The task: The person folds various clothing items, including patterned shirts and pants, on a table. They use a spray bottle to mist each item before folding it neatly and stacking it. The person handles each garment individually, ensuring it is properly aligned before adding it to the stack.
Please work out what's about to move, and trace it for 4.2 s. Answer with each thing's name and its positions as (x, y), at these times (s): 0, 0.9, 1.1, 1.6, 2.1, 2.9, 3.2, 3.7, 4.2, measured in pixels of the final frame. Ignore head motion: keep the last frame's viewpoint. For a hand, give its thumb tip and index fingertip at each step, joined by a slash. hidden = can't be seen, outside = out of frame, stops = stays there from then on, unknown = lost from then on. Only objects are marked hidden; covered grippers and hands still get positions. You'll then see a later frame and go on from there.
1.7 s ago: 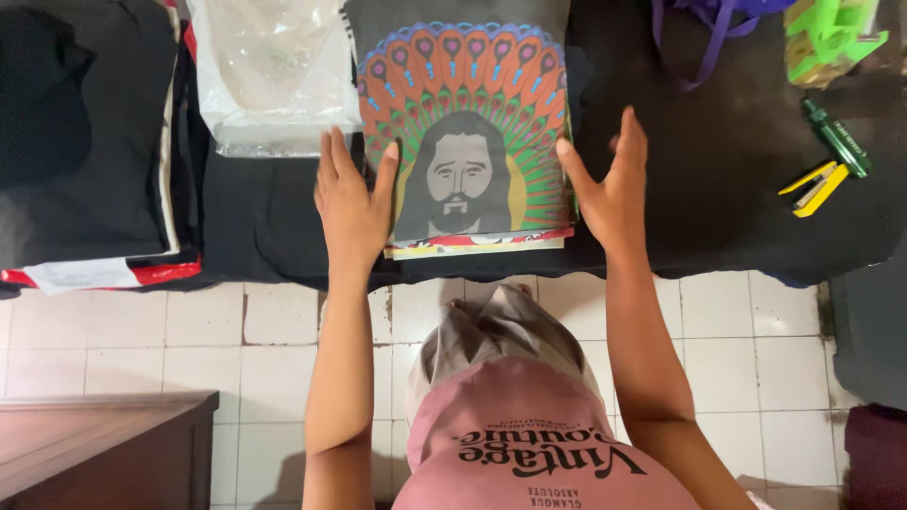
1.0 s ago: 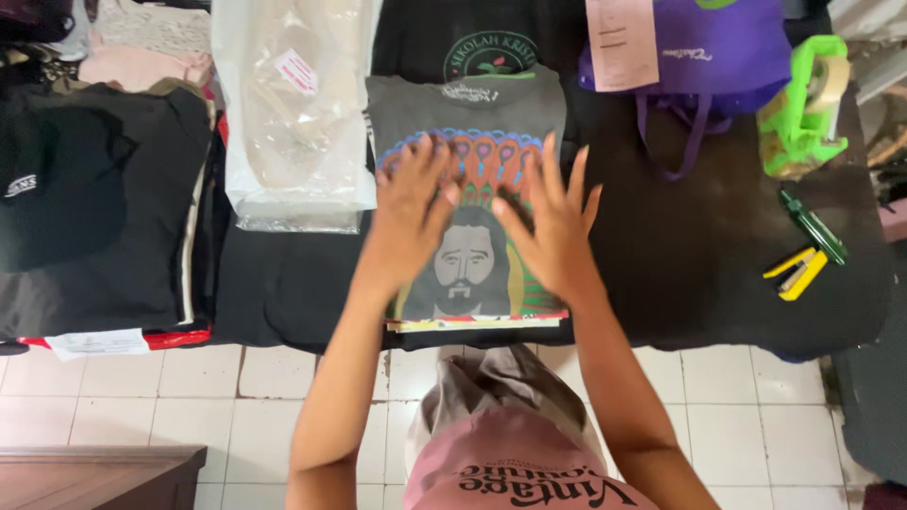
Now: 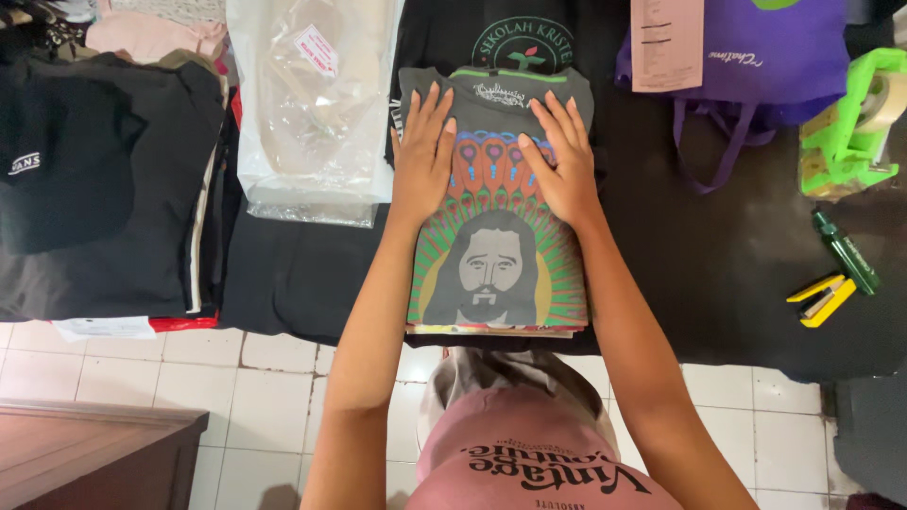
stack of folded shirts with gray graphic tee on top: (496, 198) (487, 207) (476, 209) (584, 176) (674, 201) (704, 222) stops
pink paper receipt: (666, 40) (666, 40) (666, 40) (666, 40) (666, 40) (666, 40) (666, 40) (646, 38) (810, 15)
left hand: (451, 126)/(451, 94) (412, 213)/(432, 217) (404, 215)/(419, 210) (509, 228)/(494, 195) (608, 214)/(575, 208) (699, 180)/(678, 128) (708, 115)/(683, 76) (689, 132)/(659, 107) (676, 148)/(670, 116)
right hand: (523, 145)/(532, 108) (557, 220)/(541, 235) (547, 223)/(530, 217) (674, 223)/(675, 194) (739, 223)/(719, 218) (709, 192)/(737, 144) (703, 95)/(704, 72) (659, 79)/(674, 60) (823, 45)/(825, 42)

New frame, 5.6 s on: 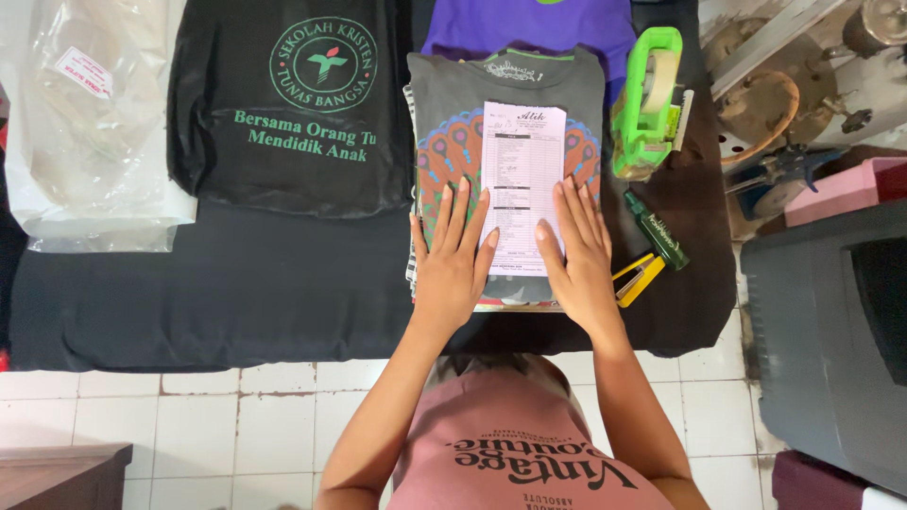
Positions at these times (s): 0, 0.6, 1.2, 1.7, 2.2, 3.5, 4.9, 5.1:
clear plastic bag with red-lettered sticker: (85, 96) (85, 96) (85, 96) (85, 96) (90, 77) (52, 79) stops
left hand: (496, 240)/(482, 194) (471, 252)/(448, 207) (283, 296)/(228, 265) (131, 274)/(95, 249) (109, 253)/(94, 234) (128, 259)/(120, 237) (47, 212)/(42, 195) (82, 225)/(54, 199)
right hand: (538, 234)/(555, 191) (532, 245)/(559, 196) (290, 320)/(265, 267) (168, 233)/(140, 177) (214, 165)/(204, 122) (170, 223)/(170, 195) (167, 237)/(125, 217) (148, 278)/(108, 261)

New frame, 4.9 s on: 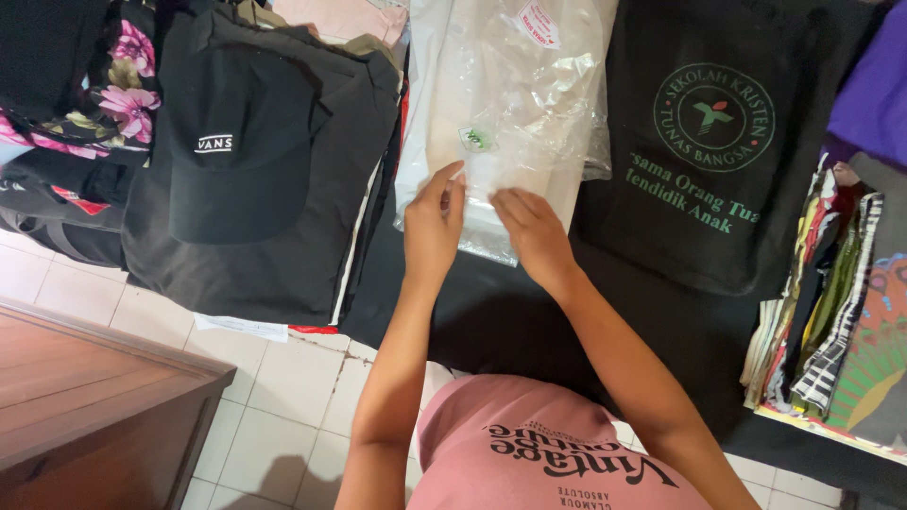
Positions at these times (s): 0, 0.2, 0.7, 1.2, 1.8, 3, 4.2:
clear plastic bag: (482, 213) (477, 213) (471, 271) (477, 261) (570, 313) outside outside
left hand: (461, 180)/(458, 162) (469, 198)/(451, 164) (464, 288)/(467, 245) (450, 293)/(416, 228) (558, 325)/(542, 250) outside outside
right hand: (509, 229)/(490, 199) (485, 262)/(466, 235) (496, 258)/(496, 224) (541, 267)/(545, 257) (611, 343)/(616, 287) outside outside

